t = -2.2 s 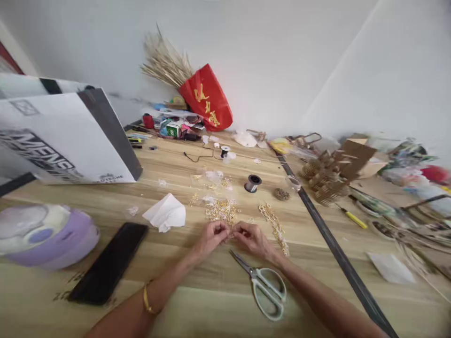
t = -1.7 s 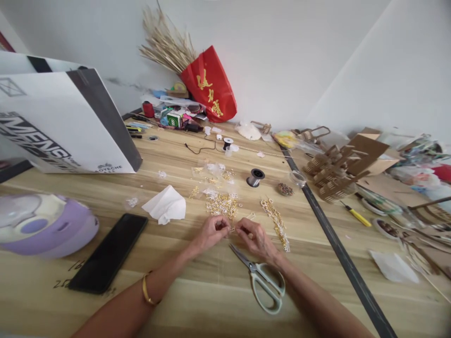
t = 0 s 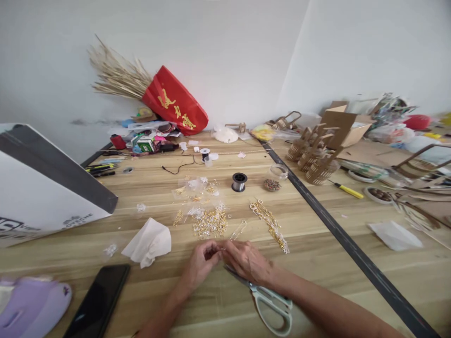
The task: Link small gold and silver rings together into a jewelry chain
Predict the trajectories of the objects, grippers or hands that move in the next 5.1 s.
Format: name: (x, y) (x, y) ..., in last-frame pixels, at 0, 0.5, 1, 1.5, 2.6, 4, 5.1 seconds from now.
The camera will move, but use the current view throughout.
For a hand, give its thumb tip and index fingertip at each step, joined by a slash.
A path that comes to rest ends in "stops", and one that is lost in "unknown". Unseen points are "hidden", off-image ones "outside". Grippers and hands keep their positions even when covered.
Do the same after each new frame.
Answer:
thin gold and silver chain: (235, 233) (236, 233) (237, 231) (237, 234) (237, 232) (232, 235) (227, 240)
left hand: (225, 251)/(219, 256) (226, 253)/(220, 257) (226, 254)/(220, 257) (227, 253)/(221, 256) (225, 253)/(221, 258) (224, 253)/(219, 258) (215, 244)/(215, 249)
right hand: (227, 255)/(221, 253) (227, 256)/(224, 256) (227, 256)/(223, 257) (228, 255)/(217, 251) (227, 255)/(227, 258) (227, 251)/(226, 256) (255, 289)/(244, 268)

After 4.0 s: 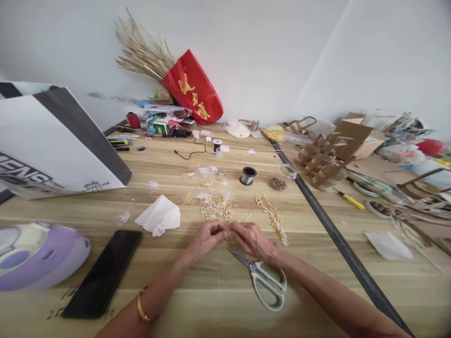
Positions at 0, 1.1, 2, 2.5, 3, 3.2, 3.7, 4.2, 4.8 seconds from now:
scissors with pale green handles: (259, 275) (259, 275) (259, 246) (241, 243) (241, 246) (242, 245) (243, 247) (250, 249) (249, 270)
thin gold and silver chain: (240, 220) (235, 223) (233, 227) (241, 219) (242, 221) (243, 219) (243, 219) (243, 220) (234, 223)
left hand: (232, 233)/(226, 238) (223, 225)/(222, 230) (222, 222)/(220, 223) (225, 223)/(222, 225) (230, 229)/(229, 231) (230, 229)/(229, 231) (231, 230)/(229, 233) (226, 221)/(222, 225) (220, 218)/(217, 220)
right hand: (233, 233)/(232, 238) (256, 268)/(248, 250) (261, 264)/(250, 234) (239, 261)/(235, 234) (238, 260)/(234, 235) (240, 259)/(234, 234) (243, 256)/(234, 235) (254, 256)/(243, 243) (255, 260)/(252, 260)

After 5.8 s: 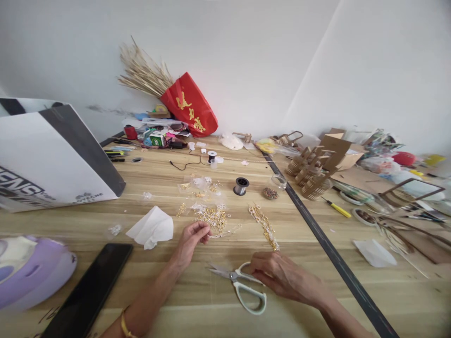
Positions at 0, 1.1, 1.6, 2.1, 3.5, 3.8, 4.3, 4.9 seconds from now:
thin gold and silver chain: (224, 234) (216, 239) (216, 232) (218, 231) (223, 234) (224, 236) (225, 232) (220, 229)
left hand: (211, 228)/(210, 231) (212, 229)/(210, 229) (209, 225)/(207, 226) (209, 227)/(207, 226) (209, 233)/(210, 228) (208, 225)/(206, 223) stops
right hand: (253, 272)/(254, 282) (225, 237)/(221, 241) (228, 235)/(227, 237) (229, 234)/(229, 232) (241, 218)/(235, 219) (244, 218)/(237, 214) (243, 219)/(235, 213) (238, 221)/(238, 224)

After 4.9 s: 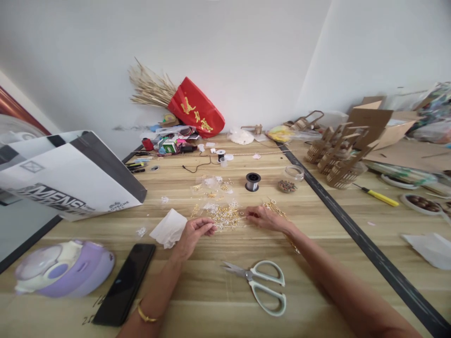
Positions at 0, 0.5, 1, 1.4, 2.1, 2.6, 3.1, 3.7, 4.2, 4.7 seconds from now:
thin gold and silver chain: (230, 228) (232, 226) (231, 221) (228, 216) (225, 221) (232, 226) (236, 238) (232, 242) stops
left hand: (214, 224)/(214, 223) (217, 231)/(217, 226) (215, 224)/(214, 221) (208, 218)/(208, 218) (204, 217)/(204, 217) (213, 229)/(213, 230) (217, 249)/(218, 253) (216, 253)/(218, 256) (210, 265)/(211, 266) (207, 258)/(206, 261)
right hand: (250, 219)/(249, 222) (248, 215)/(242, 213) (249, 212)/(246, 211) (250, 216)/(249, 215) (247, 221)/(244, 219) (252, 220)/(250, 218) (254, 229)/(253, 230) (250, 229)/(248, 232) (251, 227)/(253, 231) (253, 224)/(254, 227)

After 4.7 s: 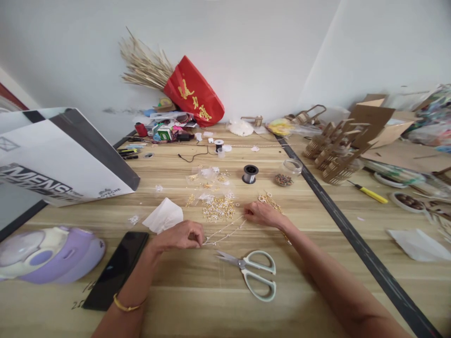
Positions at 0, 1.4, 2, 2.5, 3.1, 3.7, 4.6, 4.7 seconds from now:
thin gold and silver chain: (223, 233) (223, 230) (223, 233) (225, 231) (223, 231) (222, 232) (218, 226) (218, 226)
left hand: (201, 248)/(200, 250) (195, 244)/(197, 244) (203, 239)/(202, 244) (203, 237)/(206, 242) (200, 236)/(200, 239) (193, 246)/(196, 249) (189, 239)/(190, 242) (190, 239)/(190, 241)

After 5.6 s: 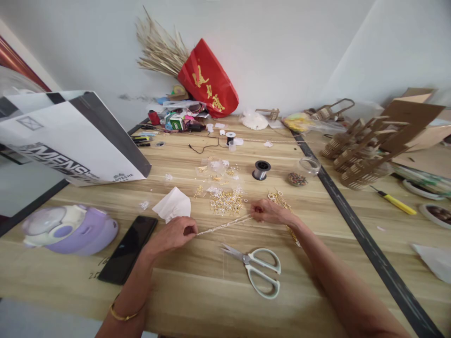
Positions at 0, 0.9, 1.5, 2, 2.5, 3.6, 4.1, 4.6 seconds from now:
thin gold and silver chain: (223, 225) (223, 229) (228, 229) (228, 229) (249, 222) (256, 217) stops
left hand: (192, 234)/(194, 237) (190, 239)/(193, 243) (212, 225)/(212, 230) (243, 219)/(244, 223) (244, 217)/(245, 222) (259, 216)/(253, 220) (256, 215)/(253, 223) (253, 218)/(254, 219)
right hand: (256, 215)/(256, 219) (255, 219)/(256, 222) (258, 213)/(261, 220) (262, 207)/(262, 212) (277, 206)/(274, 207) (258, 219)/(256, 220) (257, 221)/(255, 220) (266, 211)/(265, 215)

